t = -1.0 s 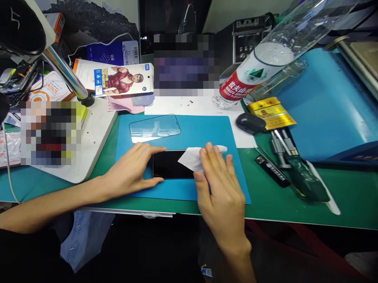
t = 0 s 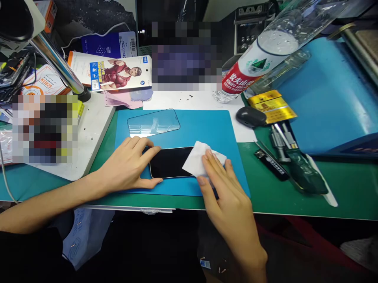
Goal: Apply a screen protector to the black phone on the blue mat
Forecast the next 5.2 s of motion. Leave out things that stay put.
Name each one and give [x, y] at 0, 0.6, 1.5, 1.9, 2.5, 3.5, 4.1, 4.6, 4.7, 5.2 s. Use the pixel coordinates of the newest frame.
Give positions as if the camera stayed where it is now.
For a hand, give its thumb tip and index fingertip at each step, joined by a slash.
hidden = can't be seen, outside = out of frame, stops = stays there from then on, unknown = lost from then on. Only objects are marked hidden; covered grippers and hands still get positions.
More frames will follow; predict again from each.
white cleaning wipe: [202, 160] [203, 172] [157, 169] [164, 161] [176, 167] [194, 166] [200, 169] [200, 164] [205, 167] [235, 154]
left hand: [163, 178]/[158, 151] [163, 182]/[159, 150] [147, 155]/[146, 154] [149, 153]/[145, 163] [152, 155]/[142, 169] [164, 176]/[162, 153] [165, 178]/[161, 155] [165, 179]/[161, 154] [166, 182]/[161, 153] [143, 145]/[139, 114]
right hand: [198, 179]/[202, 153] [194, 196]/[207, 175] [145, 194]/[151, 166] [153, 183]/[160, 157] [167, 191]/[171, 164] [188, 189]/[193, 164] [192, 197]/[201, 170] [193, 182]/[197, 161] [203, 185]/[201, 169] [220, 161]/[235, 136]

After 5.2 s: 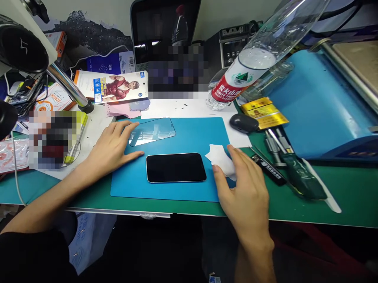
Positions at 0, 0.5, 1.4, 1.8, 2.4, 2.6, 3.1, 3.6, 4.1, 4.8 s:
black-edged glass screen protector: [152, 131] [151, 132] [183, 163] [186, 169] [200, 183] [198, 193] [185, 159] [184, 172] [179, 171] [179, 167]
left hand: [142, 152]/[138, 123] [139, 145]/[138, 121] [156, 181]/[141, 169] [159, 187]/[148, 169] [145, 175]/[162, 142] [151, 150]/[177, 181] [153, 168]/[182, 164] [158, 189]/[176, 168] [162, 193]/[175, 172] [161, 190]/[150, 155]
right hand: [214, 166]/[226, 143] [213, 166]/[230, 142] [204, 190]/[232, 146] [192, 188]/[232, 144] [209, 204]/[248, 156] [217, 219]/[248, 162] [207, 210]/[232, 148] [200, 206]/[231, 145] [192, 188]/[204, 150] [188, 179]/[192, 145]

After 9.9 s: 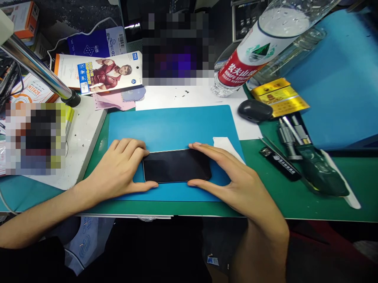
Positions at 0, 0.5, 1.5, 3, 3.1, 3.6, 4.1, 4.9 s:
left hand: [158, 182]/[147, 156] [157, 182]/[147, 155] [158, 182]/[149, 157] [128, 158]/[145, 164] [129, 158]/[145, 164] [134, 156]/[146, 153] [132, 155]/[143, 158] [132, 155]/[143, 158]

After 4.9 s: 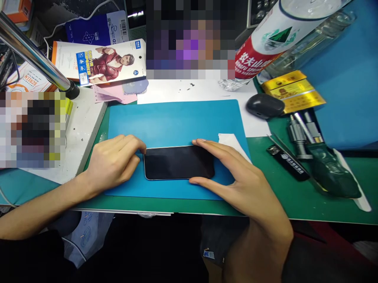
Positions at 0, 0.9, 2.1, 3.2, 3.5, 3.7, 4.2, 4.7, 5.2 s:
left hand: [132, 150]/[144, 154] [133, 150]/[143, 153] [161, 180]/[157, 154] [160, 179]/[157, 152] [160, 179]/[158, 151] [160, 179]/[158, 150] [160, 184]/[157, 151] [161, 188]/[158, 147] [158, 186]/[154, 135]

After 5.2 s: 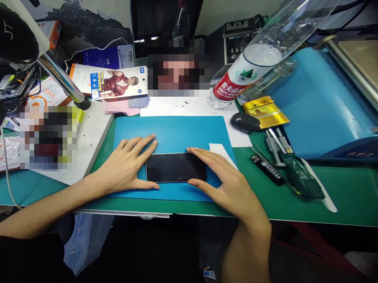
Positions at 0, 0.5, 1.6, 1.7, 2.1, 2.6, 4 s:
left hand: [159, 188]/[156, 143] [159, 184]/[155, 144] [158, 184]/[166, 154] [157, 184]/[169, 159] [157, 184]/[174, 163] [159, 184]/[163, 150] [161, 160]/[153, 156]

